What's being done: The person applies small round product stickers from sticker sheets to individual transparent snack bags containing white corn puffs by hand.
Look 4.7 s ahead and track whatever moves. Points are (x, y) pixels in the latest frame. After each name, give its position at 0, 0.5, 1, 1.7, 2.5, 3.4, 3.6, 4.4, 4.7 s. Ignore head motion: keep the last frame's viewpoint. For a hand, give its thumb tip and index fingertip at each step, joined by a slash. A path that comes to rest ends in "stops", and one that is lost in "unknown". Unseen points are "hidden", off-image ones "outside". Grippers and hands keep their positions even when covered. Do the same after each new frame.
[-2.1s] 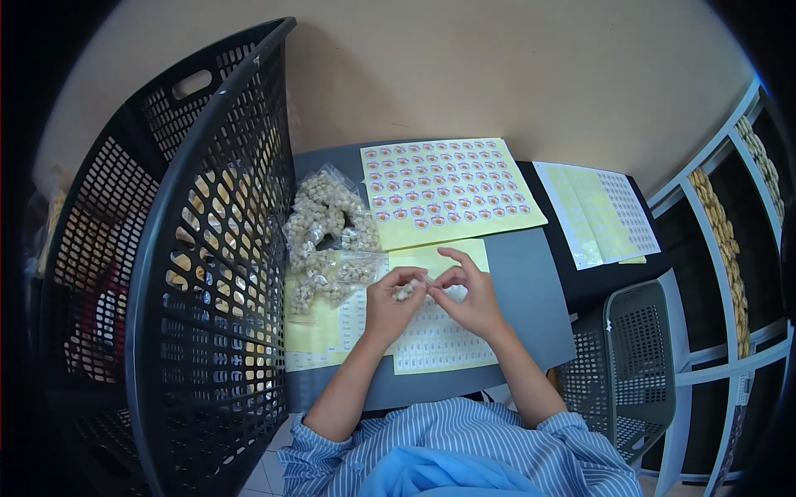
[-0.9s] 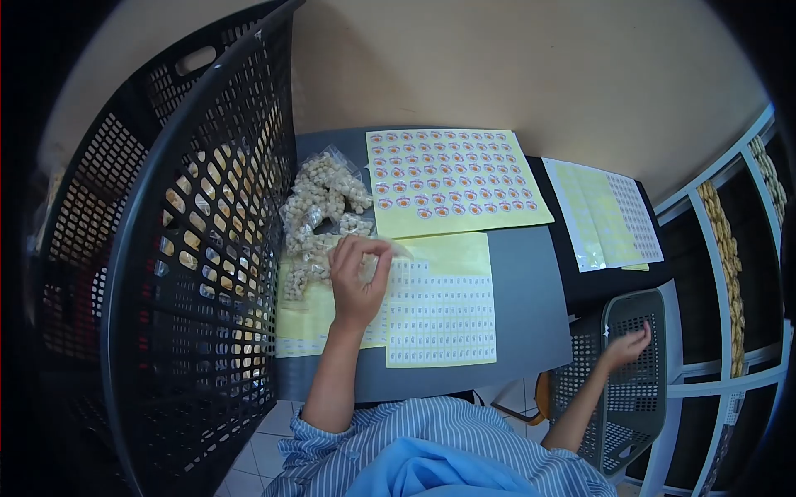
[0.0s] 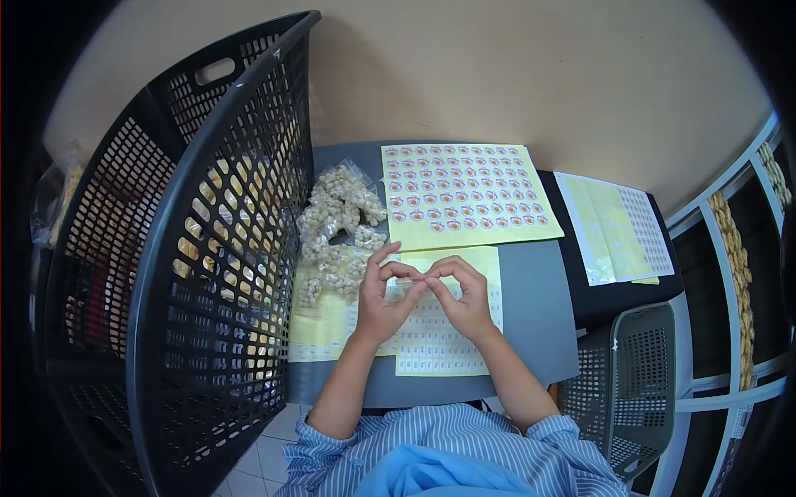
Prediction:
clear bag of corn puffs: (408, 286) (414, 262) (411, 264) (412, 264) (413, 264) (417, 274) (416, 275) (416, 284) (413, 281)
left hand: (419, 284)/(395, 245) (412, 274)/(406, 253) (399, 261)/(409, 257) unknown
right hand: (430, 280)/(432, 278) (458, 258)/(454, 248) (438, 288)/(440, 266) (440, 282)/(439, 270) (441, 281)/(439, 276) (445, 275)/(454, 246) (453, 271)/(454, 269) (440, 280)/(448, 253) (439, 283)/(451, 244)

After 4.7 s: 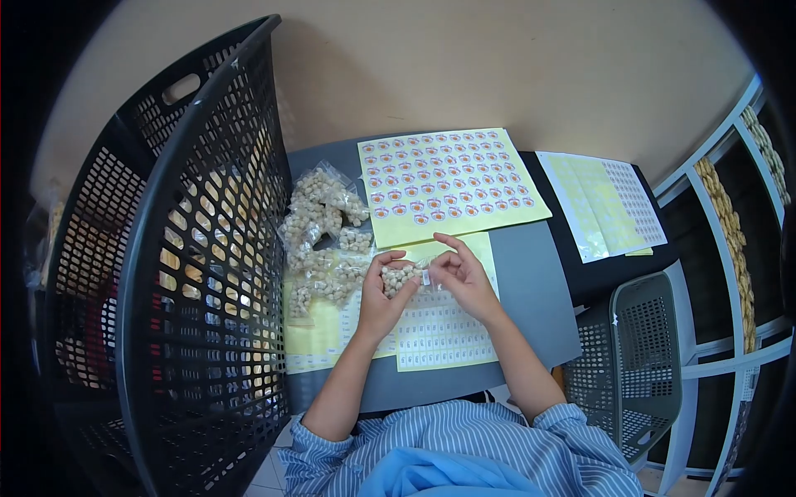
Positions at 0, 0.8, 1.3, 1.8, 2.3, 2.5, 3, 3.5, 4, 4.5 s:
clear bag of corn puffs: (402, 278) (626, 344) hidden hidden hidden hidden hidden hidden hidden hidden
clear bag of corn puffs: (350, 271) (360, 270) (376, 280) (401, 285) (403, 287) (405, 286) (407, 272) (394, 267) (398, 273) (403, 276)
left hand: (418, 283)/(403, 257) (366, 286)/(352, 252) (369, 268)/(384, 266) (403, 284)/(400, 275) (398, 275)/(398, 275) (393, 272)/(400, 272) (402, 278)/(401, 260) (402, 277)/(397, 255) (390, 267)/(400, 255) (392, 267)/(402, 257)
right hand: (428, 279)/(437, 236) (630, 344)/(635, 340) (604, 265)/(610, 259) (411, 270)/(411, 268) (408, 274)/(409, 270) (414, 273)/(416, 272) (418, 262)/(418, 261) (439, 257)/(435, 241) (425, 279)/(425, 260) (426, 277)/(428, 257)

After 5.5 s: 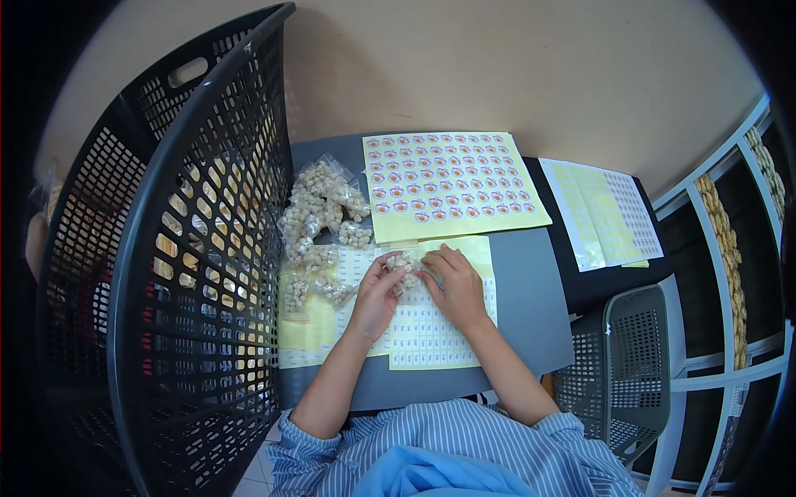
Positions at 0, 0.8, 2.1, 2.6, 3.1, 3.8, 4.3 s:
clear bag of corn puffs: (402, 271) (409, 269) (400, 275) (400, 277) (402, 278) (403, 278) (619, 345)
left hand: (398, 271)/(397, 255) (413, 277)/(409, 258) (407, 271)/(400, 256) (412, 276)/(404, 259) (420, 284)/(406, 261) (427, 293)/(410, 263) (355, 299)/(343, 265)
right hand: (425, 273)/(428, 264) (433, 266)/(436, 263) (432, 274)/(444, 250) (428, 278)/(433, 275) (428, 278)/(432, 272) (432, 280)/(444, 242) (625, 342)/(636, 336)

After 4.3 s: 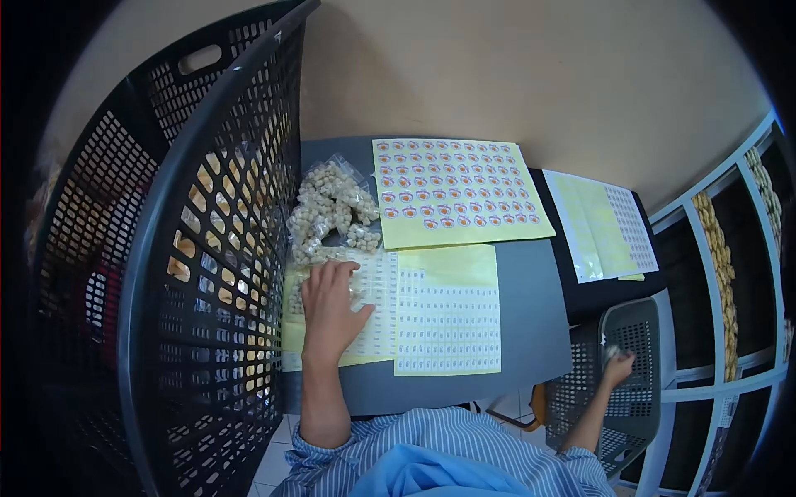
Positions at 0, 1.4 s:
clear bag of corn puffs: (350, 294) (399, 287)
left hand: (363, 303)/(353, 269) (389, 275)/(395, 275)
right hand: (619, 352)/(630, 347) (407, 276)/(406, 270)

